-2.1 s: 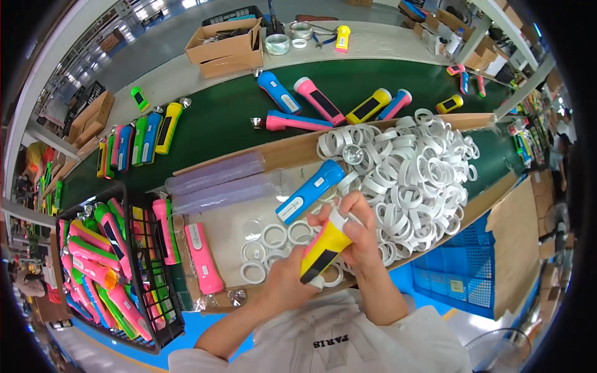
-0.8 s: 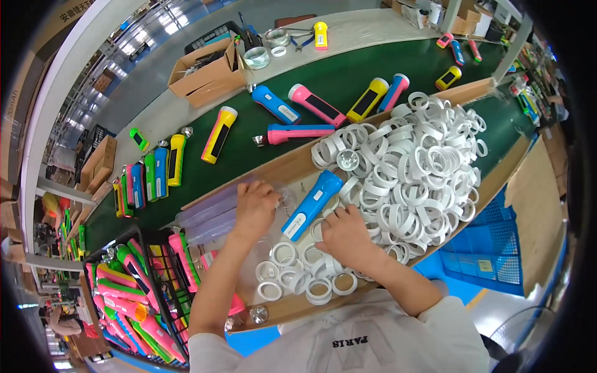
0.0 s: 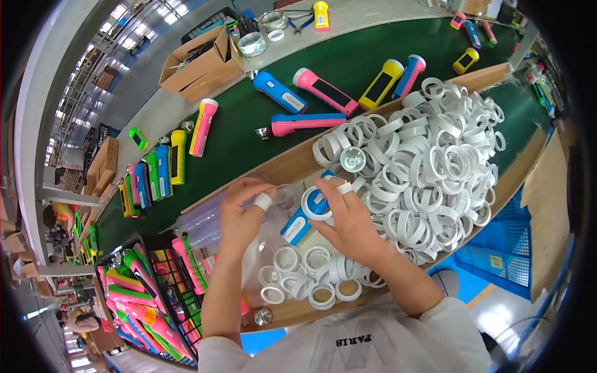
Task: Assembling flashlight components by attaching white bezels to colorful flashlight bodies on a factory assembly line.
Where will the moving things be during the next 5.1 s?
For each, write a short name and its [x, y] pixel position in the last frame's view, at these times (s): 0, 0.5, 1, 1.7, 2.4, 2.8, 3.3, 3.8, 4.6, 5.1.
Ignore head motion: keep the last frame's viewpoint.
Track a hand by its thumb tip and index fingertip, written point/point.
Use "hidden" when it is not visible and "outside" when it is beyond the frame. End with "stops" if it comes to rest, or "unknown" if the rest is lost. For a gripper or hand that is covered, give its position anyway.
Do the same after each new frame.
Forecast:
pink and blue flashlight: [308, 123] [322, 122] [247, 92] [229, 179] [289, 273] [315, 243] [311, 238] [341, 293] [347, 299] [336, 266]
white bezel ring: [318, 203] [335, 190] [328, 189] [311, 220] [354, 267] [355, 227] [344, 206] [350, 251] [359, 263] [355, 242]
clear plastic lens: [283, 199] [337, 188] [330, 190] [312, 227] hidden hidden hidden hidden hidden [358, 253]
left hand: [272, 197]/[272, 186] [302, 132]/[308, 111] [272, 115]/[262, 97] [250, 198]/[241, 186] [257, 327]/[266, 260] [278, 282]/[301, 263] [305, 275]/[292, 246] [334, 349]/[358, 316] [341, 346]/[356, 326] [337, 297]/[333, 277]
right hand: [316, 224]/[319, 179] [327, 211]/[339, 164] [320, 211]/[339, 161] [307, 253]/[315, 215] [323, 293]/[327, 261] [346, 203]/[321, 213] [356, 189]/[324, 189] [371, 273]/[361, 260] [382, 287]/[358, 264] [352, 262]/[356, 242]

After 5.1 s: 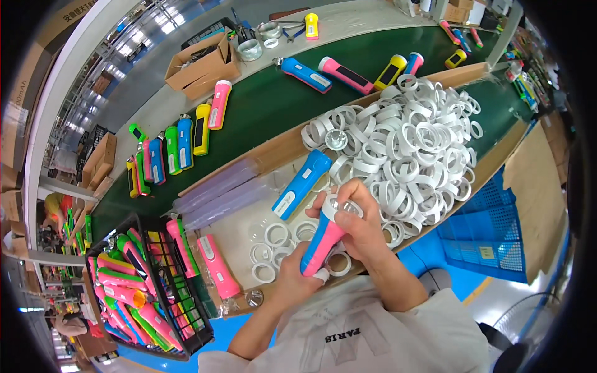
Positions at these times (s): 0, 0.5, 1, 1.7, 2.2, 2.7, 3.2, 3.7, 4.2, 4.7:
pink and blue flashlight: [325, 241] [320, 242] [335, 271] [272, 182] [334, 79] stops
blue and yellow flashlight: [301, 185] [301, 185] [301, 185] [301, 185] [301, 185] [301, 185] [301, 185] [293, 173] [282, 231] [308, 223]
white bezel ring: [341, 210] [333, 207] [342, 231] [283, 134] [320, 63] stops
white bezel ring: hidden hidden hidden hidden [307, 235] [314, 205] [329, 199] [343, 192] [332, 195] [335, 196]
clear plastic lens: hidden hidden hidden hidden hidden [288, 197] [310, 188] [343, 192] [332, 195] hidden
left hand: [327, 269]/[322, 249] [336, 271]/[311, 243] [341, 310]/[347, 274] [257, 193]/[275, 187] [267, 192]/[281, 174] [279, 189]/[274, 185] [307, 185]/[302, 180] [290, 201]/[281, 167] [272, 262]/[267, 223] [286, 255]/[301, 233]
right hand: [338, 213]/[341, 200] [335, 224]/[320, 194] [365, 231]/[351, 225] [324, 207]/[330, 203] [313, 256]/[314, 243] [330, 187]/[312, 196] [345, 183]/[333, 199] [362, 178]/[349, 195] [351, 179]/[329, 183] [344, 192]/[323, 190]

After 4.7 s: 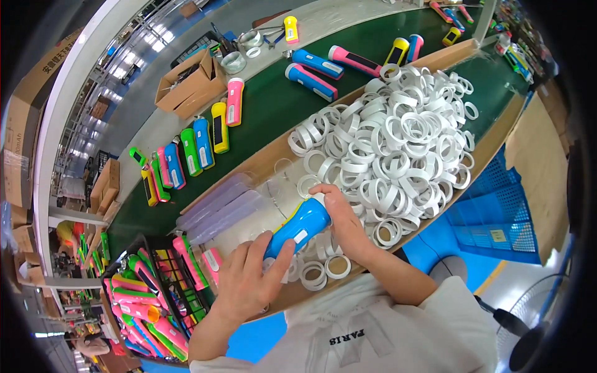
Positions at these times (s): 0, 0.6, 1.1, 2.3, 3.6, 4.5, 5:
blue and yellow flashlight: [297, 231] [289, 258] [298, 258] [305, 252] [276, 103] [301, 87] [301, 87]
blue and pink flashlight: [317, 63] [317, 63] [317, 63] [317, 63] [317, 63] [306, 29] [319, 205]
white bezel ring: [320, 201] [318, 231] hidden [304, 212] [289, 77] [315, 67] [315, 67]
left hand: [279, 264]/[287, 242] [282, 284]/[278, 255] [286, 271]/[300, 258] [315, 271]/[306, 247] [274, 102]/[271, 105] [306, 50]/[293, 28] [294, 236]/[317, 220]
right hand: [328, 196]/[308, 196] [317, 232]/[298, 207] [320, 246]/[296, 230] [305, 208]/[295, 193] [322, 190]/[326, 177] [324, 195]/[321, 186] [327, 170]/[330, 170]

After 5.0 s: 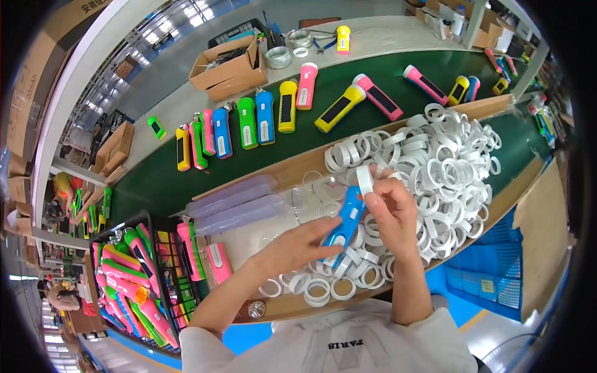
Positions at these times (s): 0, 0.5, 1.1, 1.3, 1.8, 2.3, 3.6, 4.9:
blue and pink flashlight: [343, 227] [337, 239] [316, 214] [293, 207] [299, 217] [296, 222] [308, 278] [328, 268]
white bezel ring: [365, 180] [348, 179] [365, 174] [365, 175] [349, 181] [346, 193] [357, 267] [346, 222]
clear plastic lens: [312, 180] [318, 172] [372, 175] [372, 177] [356, 184] hidden hidden hidden
left hand: [308, 250]/[337, 241] [313, 162]/[313, 159] [297, 239]/[293, 211] [272, 243]/[262, 206] [272, 249]/[268, 213] [273, 257]/[267, 222] [297, 293]/[293, 256] [293, 269]/[331, 262]
right hand: [365, 198]/[367, 198] [368, 167]/[354, 179] [385, 166]/[371, 175] [384, 166]/[361, 166] [366, 171]/[346, 164] [346, 180]/[331, 177] [349, 265]/[333, 242] [369, 213]/[336, 196]

